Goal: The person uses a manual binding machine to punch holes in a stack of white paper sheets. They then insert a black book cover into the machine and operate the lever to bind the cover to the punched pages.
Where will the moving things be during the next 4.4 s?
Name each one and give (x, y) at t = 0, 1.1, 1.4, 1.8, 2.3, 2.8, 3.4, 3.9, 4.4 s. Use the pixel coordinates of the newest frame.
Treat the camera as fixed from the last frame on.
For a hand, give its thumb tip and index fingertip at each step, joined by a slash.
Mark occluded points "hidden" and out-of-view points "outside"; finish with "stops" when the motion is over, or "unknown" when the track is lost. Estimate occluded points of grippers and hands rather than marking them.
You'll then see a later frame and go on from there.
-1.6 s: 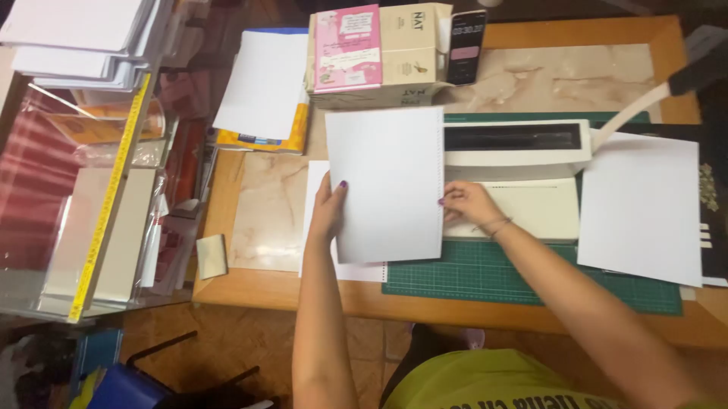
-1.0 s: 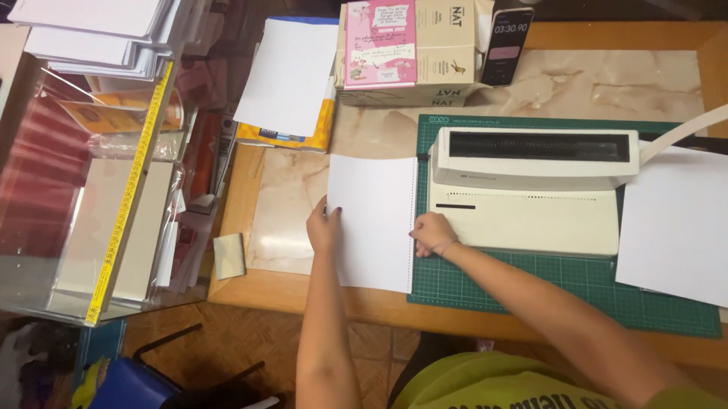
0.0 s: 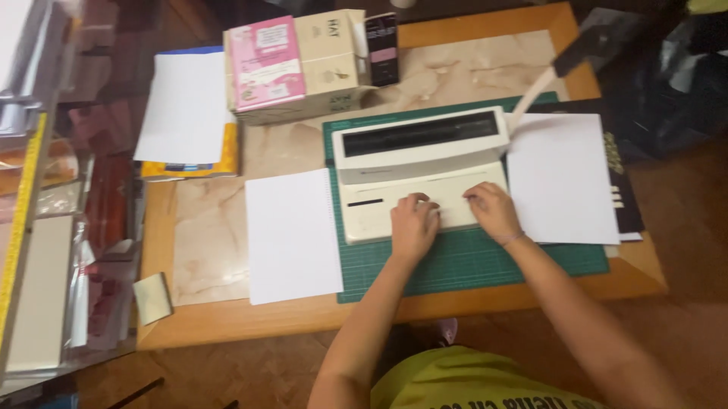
batch of white paper sheets: (561, 178) (559, 171) (563, 175) (562, 174) (554, 174) (552, 176) (548, 174) (540, 168) (534, 160)
left hand: (436, 217)/(437, 210) (516, 223)/(526, 213) (512, 241)/(521, 223) (573, 207)/(559, 188) (563, 195)/(555, 187) (561, 196)/(555, 188) (535, 191)/(555, 175) (525, 185)/(547, 178) (514, 169)/(532, 161)
right hand: (471, 200)/(464, 197) (588, 197)/(603, 175) (595, 198)/(605, 184) (582, 194)/(589, 165) (561, 187)/(563, 170) (556, 185)/(560, 172) (591, 184)/(584, 181) (601, 175)/(593, 176) (598, 167)/(582, 169)

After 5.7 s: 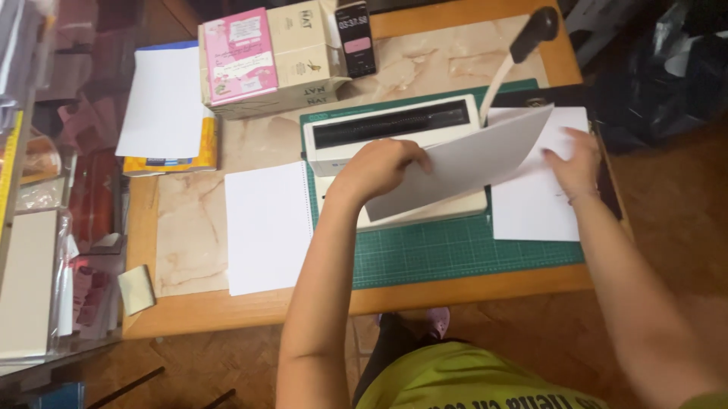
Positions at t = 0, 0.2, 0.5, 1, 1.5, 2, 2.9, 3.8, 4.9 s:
batch of white paper sheets: (457, 166) (430, 159) (401, 157) (407, 158) (407, 168) (409, 175) (410, 229) (414, 203) (406, 202)
left hand: (394, 165)/(427, 172) (369, 151)/(393, 163) (341, 153)/(368, 120) (352, 174)/(349, 157) (352, 174)/(346, 159) (358, 190)/(351, 178) (347, 226)/(360, 214) (352, 212)/(361, 197) (347, 211)/(355, 194)
right hand: (545, 150)/(564, 128) (540, 114)/(494, 116) (459, 147)/(460, 134) (454, 163)/(456, 133) (462, 167)/(465, 129) (454, 178)/(461, 152) (462, 219)/(444, 213) (465, 186)/(448, 176) (460, 180)/(437, 173)

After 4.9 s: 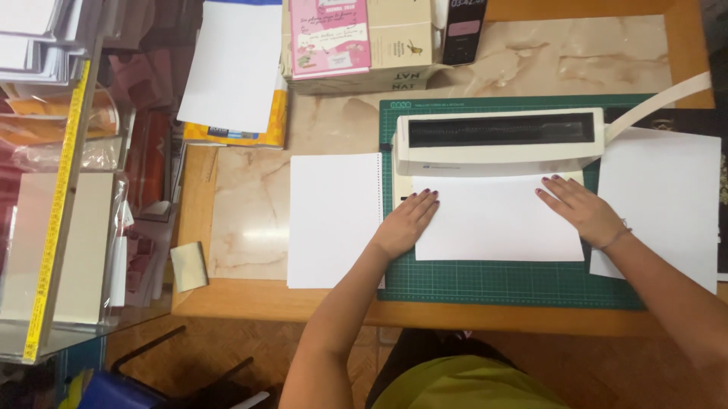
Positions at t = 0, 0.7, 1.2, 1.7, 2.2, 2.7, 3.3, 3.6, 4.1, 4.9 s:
binding machine lever with black grip: (688, 87) (688, 87) (688, 87) (688, 87) (688, 87) (688, 87) (650, 96) (697, 109) (685, 148) (643, 206)
left hand: (425, 218)/(438, 202) (424, 217)/(438, 201) (424, 216)/(436, 201) (423, 215)/(437, 200) (416, 213)/(438, 194) (479, 272)/(501, 227) (482, 268)/(500, 216) (500, 234)/(500, 200) (497, 178)/(522, 160) (510, 156)/(495, 103)
right hand: (561, 203)/(539, 192) (557, 203)/(537, 190) (558, 200)/(536, 189) (557, 202)/(536, 189) (560, 201)/(536, 189) (561, 203)/(534, 189) (674, 123)/(653, 120) (713, 122)/(714, 121) (681, 181)/(681, 155) (633, 240)/(631, 219)

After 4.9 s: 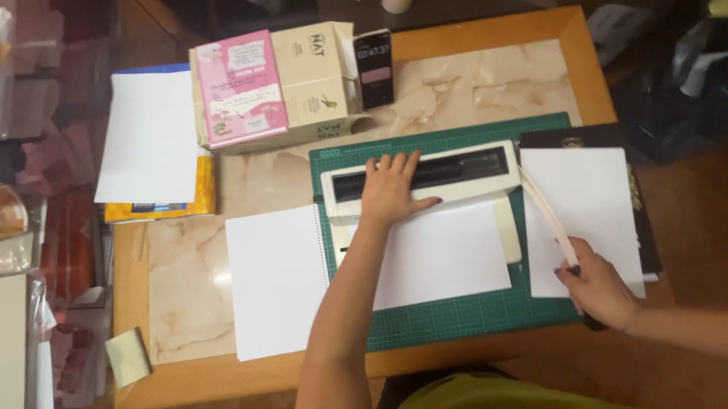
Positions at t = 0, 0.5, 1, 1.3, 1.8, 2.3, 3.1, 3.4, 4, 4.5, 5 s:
batch of white paper sheets: (432, 253) (432, 253) (430, 252) (424, 252) (427, 248) (427, 249) (404, 209) (322, 248) (284, 281) (286, 282) (279, 282)
binding machine lever with black grip: (562, 239) (536, 245) (540, 251) (557, 243) (568, 176) (554, 129) (567, 123) stops
left hand: (440, 201)/(417, 151) (435, 201)/(415, 153) (463, 254)/(467, 222) (458, 298)/(450, 245) (454, 295)/(450, 242) (455, 296)/(448, 243) (368, 234)/(369, 221) (275, 252)/(258, 237) (235, 277)/(217, 260) (241, 277)/(225, 260) (384, 256)/(393, 246)
right hand: (562, 269)/(558, 247) (536, 278)/(546, 253) (534, 280)/(543, 246) (550, 279)/(553, 229) (598, 218)/(570, 203) (593, 127)/(544, 113) (460, 225)/(455, 206) (378, 261)/(374, 255) (322, 296)/(328, 300) (325, 295)/(330, 301) (430, 238)/(431, 240)

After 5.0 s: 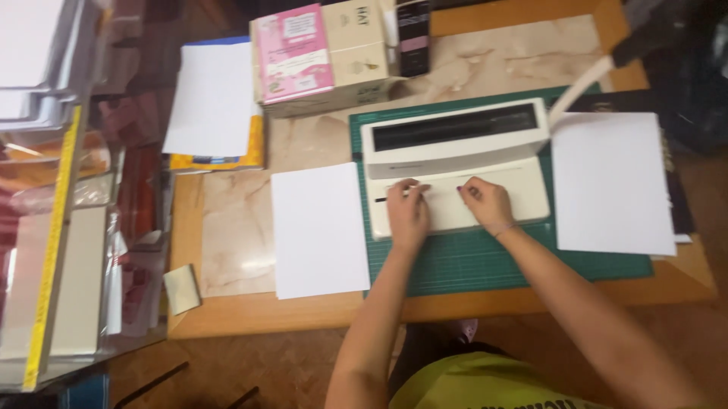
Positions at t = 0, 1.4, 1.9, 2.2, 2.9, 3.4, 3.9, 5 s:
batch of white paper sheets: (612, 183) (576, 196) (505, 163) (475, 145) (473, 175) (473, 176) (476, 226) (470, 213)
left hand: (419, 200)/(428, 189) (496, 219)/(506, 203) (423, 205)/(431, 206) (396, 174)/(404, 169) (416, 187)/(414, 178) (414, 190)/(411, 185) (410, 232)/(428, 222) (404, 215)/(413, 203)
right hand: (463, 190)/(463, 192) (680, 181)/(727, 134) (571, 145)/(574, 129) (550, 143)/(554, 136) (531, 172)/(528, 156) (532, 184)/(536, 168) (542, 222)/(520, 208) (525, 205)/(506, 194)

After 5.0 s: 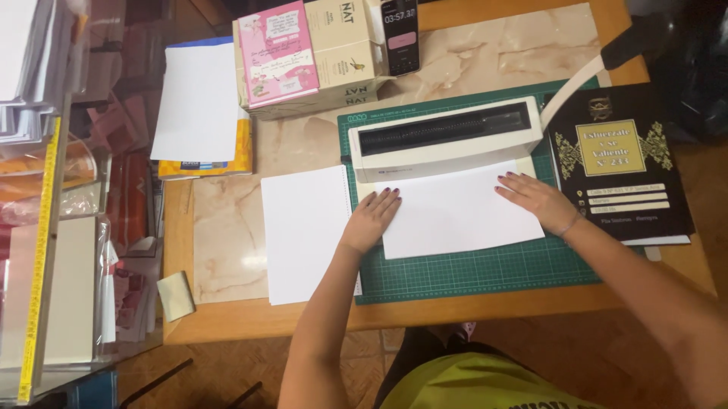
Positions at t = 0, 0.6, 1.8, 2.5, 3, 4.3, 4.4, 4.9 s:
left hand: (390, 213)/(400, 200) (386, 222)/(402, 205) (393, 222)/(403, 202) (379, 226)/(400, 203) (379, 225)/(400, 202) (408, 203)/(418, 184) (432, 211)/(444, 193) (435, 201)/(445, 183)
right hand: (514, 200)/(495, 189) (512, 201)/(495, 187) (512, 199)/(496, 185) (517, 193)/(496, 185) (518, 192)/(496, 185) (516, 191)/(492, 182) (516, 190)/(491, 181) (557, 93)/(557, 90)

